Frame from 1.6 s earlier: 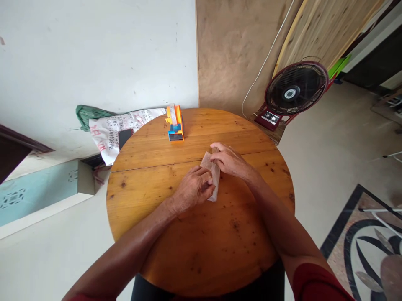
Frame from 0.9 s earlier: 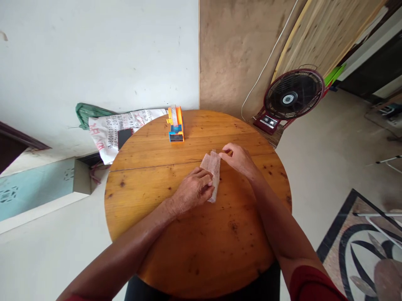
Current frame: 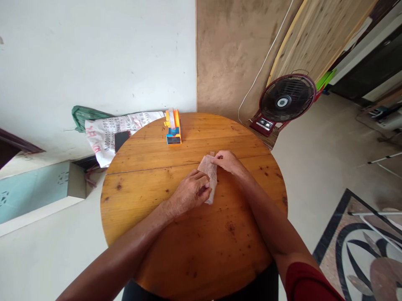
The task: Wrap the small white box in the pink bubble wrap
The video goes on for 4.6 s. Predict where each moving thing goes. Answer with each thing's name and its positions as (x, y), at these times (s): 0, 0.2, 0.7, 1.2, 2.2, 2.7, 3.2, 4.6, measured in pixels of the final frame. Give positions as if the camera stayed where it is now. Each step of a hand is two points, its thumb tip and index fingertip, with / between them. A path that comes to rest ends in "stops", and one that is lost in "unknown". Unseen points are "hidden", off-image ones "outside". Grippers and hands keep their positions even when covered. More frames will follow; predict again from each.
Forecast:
small white box in pink bubble wrap: (209, 177) (209, 177) (209, 177) (208, 175) (204, 174) (204, 172) (204, 172) (203, 187)
left hand: (208, 188)/(207, 191) (209, 187)/(207, 191) (208, 188)/(206, 191) (208, 187)/(207, 190) (204, 181)/(207, 172) (203, 178)/(206, 180) (202, 179)/(204, 182) (198, 181)/(201, 178)
right hand: (212, 161)/(216, 162) (212, 162)/(216, 163) (210, 160)/(209, 157) (208, 157)/(209, 158) (203, 158)/(204, 158) (203, 155)/(205, 156) (205, 158)/(208, 159) (205, 184)/(204, 185)

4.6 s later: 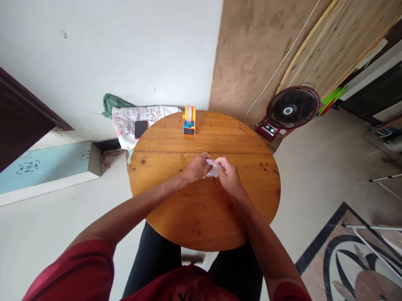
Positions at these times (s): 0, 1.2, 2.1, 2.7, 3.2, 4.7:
left hand: (208, 165)/(210, 163) (213, 169)/(211, 173) (209, 169)/(208, 174) (208, 170)/(207, 174) (208, 173)/(209, 164) (204, 175)/(207, 175)
right hand: (215, 165)/(213, 167) (217, 162)/(216, 165) (217, 163)/(216, 165) (215, 169)/(212, 170) (216, 176)/(208, 172) (218, 186)/(210, 176)

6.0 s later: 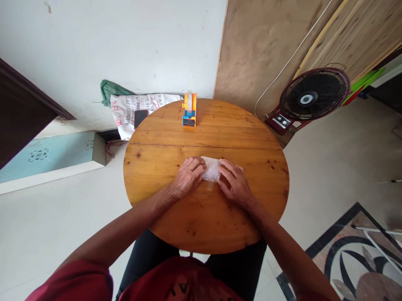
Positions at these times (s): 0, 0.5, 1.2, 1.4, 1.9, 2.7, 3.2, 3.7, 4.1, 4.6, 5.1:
small white box in pink bubble wrap: (211, 169) (211, 169) (214, 158) (212, 158) (214, 158) (214, 159) (214, 159) (214, 160) (214, 160) (212, 165) (211, 169)
left hand: (204, 172)/(208, 170) (204, 173)/(206, 172) (210, 153)/(210, 152) (210, 154)/(211, 156) (212, 156)/(213, 156) (212, 156)/(213, 157) (212, 156)/(214, 156) (212, 156)/(213, 158) stops
right hand: (223, 180)/(216, 168) (219, 174)/(211, 165) (218, 165)/(218, 148) (218, 165)/(221, 148) (211, 168)/(212, 153) (213, 168)/(217, 152) (211, 169)/(213, 154) (216, 169)/(219, 155) (212, 169)/(215, 158) (214, 168)/(215, 160) (214, 171)/(214, 165)

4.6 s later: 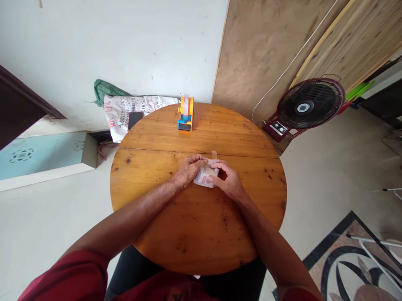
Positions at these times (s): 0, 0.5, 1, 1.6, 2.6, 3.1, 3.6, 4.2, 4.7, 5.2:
left hand: (209, 161)/(207, 163) (208, 164)/(206, 166) (213, 174)/(213, 165) (216, 175)/(214, 162) (213, 164)/(212, 164) (212, 162)/(211, 163) (212, 162)/(213, 167) (214, 170)/(215, 165) (209, 162)/(211, 166) (212, 167)/(214, 167)
right hand: (208, 178)/(210, 168) (208, 180)/(209, 174) (211, 178)/(219, 159) (221, 168)/(221, 158) (214, 178)/(207, 172) (212, 181)/(219, 154) (213, 176)/(215, 159) (213, 178)/(215, 157) stops

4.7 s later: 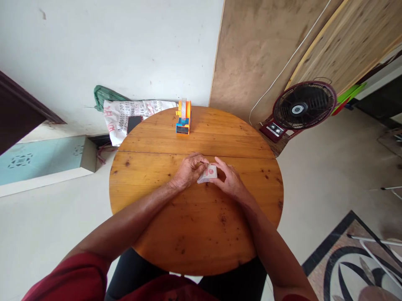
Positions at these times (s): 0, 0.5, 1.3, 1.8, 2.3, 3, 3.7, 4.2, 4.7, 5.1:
left hand: (206, 163)/(208, 167) (209, 168)/(212, 168) (208, 178)/(214, 177) (201, 169)/(208, 159) (207, 173)/(210, 159) (210, 176)/(214, 172) (205, 170)/(209, 161) (205, 168)/(207, 160) (209, 173)/(214, 167) (210, 172)/(213, 165)

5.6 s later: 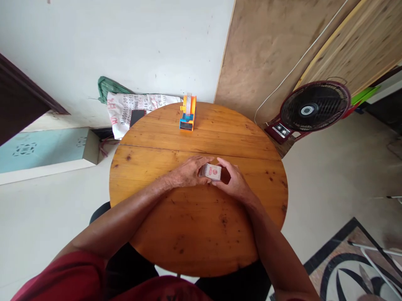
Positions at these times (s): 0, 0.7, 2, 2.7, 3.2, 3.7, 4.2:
left hand: (209, 180)/(215, 159) (208, 179)/(216, 161) (209, 178)/(212, 151) (211, 174)/(213, 151) (215, 175)/(213, 152) (212, 176)/(214, 152) (212, 171)/(211, 166)
right hand: (214, 181)/(216, 159) (214, 183)/(214, 163) (215, 178)/(216, 160) (216, 179)/(217, 162) (220, 172)/(218, 168) (228, 169)/(224, 166) (213, 178)/(216, 161)

